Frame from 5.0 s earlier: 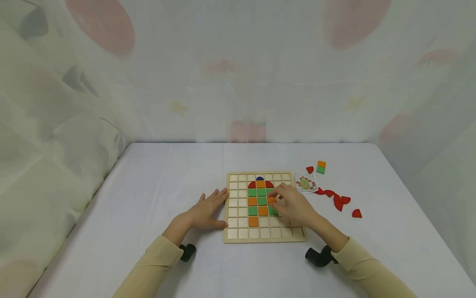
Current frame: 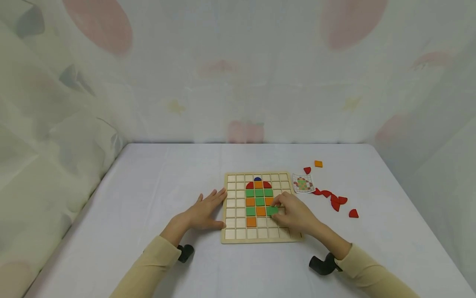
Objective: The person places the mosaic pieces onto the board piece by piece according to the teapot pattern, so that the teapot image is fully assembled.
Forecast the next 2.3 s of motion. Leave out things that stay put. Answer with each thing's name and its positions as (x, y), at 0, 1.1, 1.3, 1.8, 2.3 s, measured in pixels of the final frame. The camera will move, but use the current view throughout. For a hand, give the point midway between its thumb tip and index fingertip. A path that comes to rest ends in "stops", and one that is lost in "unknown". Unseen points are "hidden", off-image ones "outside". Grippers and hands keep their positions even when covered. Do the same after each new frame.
green square tile: (274, 211) (262, 221) stops
right hand: (268, 214) (255, 224) (255, 224) (258, 219) (273, 200)

